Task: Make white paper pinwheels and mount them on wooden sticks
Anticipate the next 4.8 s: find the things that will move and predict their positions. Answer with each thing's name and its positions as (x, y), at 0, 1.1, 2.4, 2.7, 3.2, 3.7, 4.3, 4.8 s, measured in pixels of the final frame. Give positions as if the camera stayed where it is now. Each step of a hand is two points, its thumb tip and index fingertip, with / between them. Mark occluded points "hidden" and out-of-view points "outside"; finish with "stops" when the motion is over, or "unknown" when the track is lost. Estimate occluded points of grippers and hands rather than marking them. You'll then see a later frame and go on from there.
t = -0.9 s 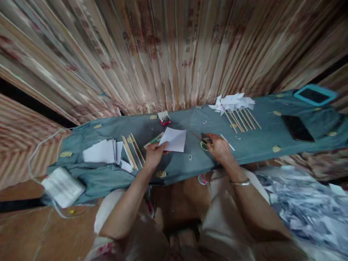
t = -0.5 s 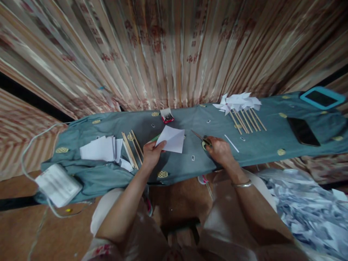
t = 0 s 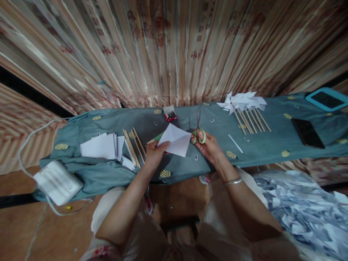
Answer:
creased white paper square: (176, 140) (161, 127) (163, 127) (165, 128) (166, 128) (167, 129) (168, 130) (169, 131)
scissors with light green handles: (198, 130) (179, 149) stops
left hand: (171, 143)/(169, 144) (159, 125)/(160, 130) (160, 127)/(161, 132) (162, 129)/(164, 134) (162, 129)/(164, 133) (164, 130)/(164, 135) stops
right hand: (198, 132)/(194, 132) (175, 159)/(171, 156) (172, 162)/(172, 159) (171, 162)/(172, 158) (172, 161)/(172, 159) stops

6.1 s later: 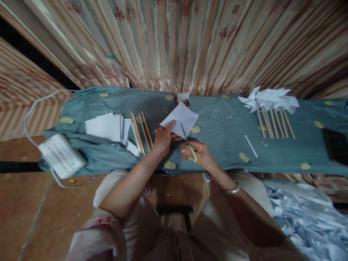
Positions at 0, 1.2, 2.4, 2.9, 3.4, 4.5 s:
creased white paper square: (181, 120) (197, 139) (182, 121) (176, 116) (179, 119) (179, 119)
scissors with light green handles: (187, 142) (215, 130) (202, 137) (192, 149) (192, 146) (192, 145)
right hand: (179, 151)/(182, 151) (201, 139)/(203, 135) (193, 140)/(192, 139) (188, 158)/(188, 159) (187, 154)/(187, 156) (186, 155)/(187, 156)

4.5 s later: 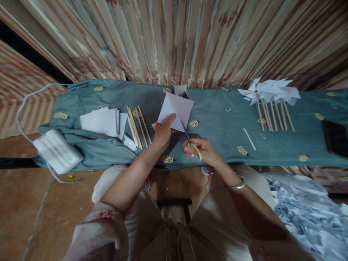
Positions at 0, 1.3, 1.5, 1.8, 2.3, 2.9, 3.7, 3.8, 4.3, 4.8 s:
creased white paper square: (176, 112) (180, 115) (180, 114) (180, 115) (181, 115) (172, 109) (194, 134) (194, 133) (198, 129) (205, 120)
scissors with light green handles: (189, 138) (189, 138) (189, 138) (189, 138) (190, 137) (190, 140) (215, 120) (215, 120) (222, 119) (233, 116)
left hand: (176, 114)/(174, 115) (179, 117)/(176, 118) (180, 117)/(176, 118) (178, 117)/(176, 118) (179, 117)/(176, 119) (172, 112)/(169, 112) (192, 132)/(190, 130) (192, 131)/(190, 130) (189, 132)/(186, 132) (187, 118)/(188, 121)
right hand: (183, 148)/(184, 150) (182, 148)/(185, 148) (181, 149)/(185, 148) (182, 148)/(185, 148) (181, 149)/(186, 148) (185, 149)/(186, 149) (200, 126)/(202, 124) (200, 127)/(202, 124) (207, 125)/(210, 123) (216, 120)/(219, 117)

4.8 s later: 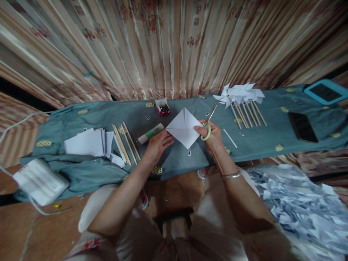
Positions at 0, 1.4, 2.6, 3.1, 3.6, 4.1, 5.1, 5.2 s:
creased white paper square: (185, 128) (158, 121) (157, 121) (157, 121) (158, 122) (160, 122) stops
scissors with light green handles: (208, 122) (171, 150) (170, 149) (169, 150) (170, 149) stops
left hand: (167, 130)/(170, 131) (149, 120)/(154, 116) (149, 121)/(154, 117) (148, 121)/(153, 116) (150, 122)/(156, 119) (152, 122)/(157, 120) (155, 121)/(159, 120) (155, 121)/(159, 120)
right hand: (194, 128)/(197, 124) (164, 159)/(166, 159) (163, 159)/(166, 160) (162, 160)/(165, 160) (162, 159)/(166, 158) (162, 159)/(166, 157) (163, 155)/(168, 157) (163, 156)/(168, 157)

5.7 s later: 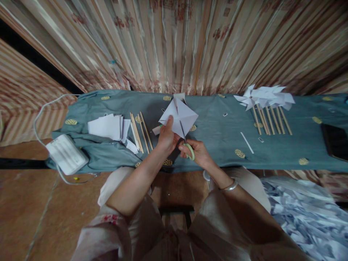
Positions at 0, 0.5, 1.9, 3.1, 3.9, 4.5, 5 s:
creased white paper square: (178, 117) (179, 118) (191, 135) (180, 117) stops
scissors with light green handles: (185, 141) (185, 140) (216, 133) (199, 136) (189, 144) stops
left hand: (173, 112)/(177, 113) (172, 113)/(176, 112) (190, 127)/(191, 128) (175, 116)/(179, 114) (171, 115)/(175, 110) stops
right hand: (177, 147)/(181, 150) (176, 147)/(181, 150) (203, 139)/(205, 135) (188, 140)/(188, 141) (184, 150)/(183, 153) stops

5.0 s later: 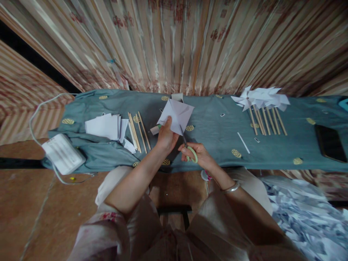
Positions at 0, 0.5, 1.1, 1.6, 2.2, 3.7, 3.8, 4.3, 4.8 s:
creased white paper square: (176, 116) (178, 118) (178, 118) (179, 119) (180, 119) (180, 127) (185, 133) (188, 138) (186, 139)
scissors with light green handles: (186, 143) (187, 142) (186, 143) (187, 142) (187, 142) (216, 136) (215, 134) (218, 133) (220, 134)
left hand: (170, 116)/(174, 112) (173, 116)/(176, 113) (174, 117)/(176, 113) (174, 118)/(177, 114) (174, 119)/(178, 115) (176, 124)/(178, 122) (181, 128)/(183, 127) (186, 141)/(188, 141) (184, 155)/(190, 148)
right hand: (181, 149)/(180, 153) (181, 148)/(182, 152) (179, 150)/(181, 152) (179, 150)/(181, 151) (179, 150)/(181, 151) (212, 141)/(218, 133) (215, 139)/(223, 131) (218, 137)/(224, 136) (216, 136)/(216, 132)

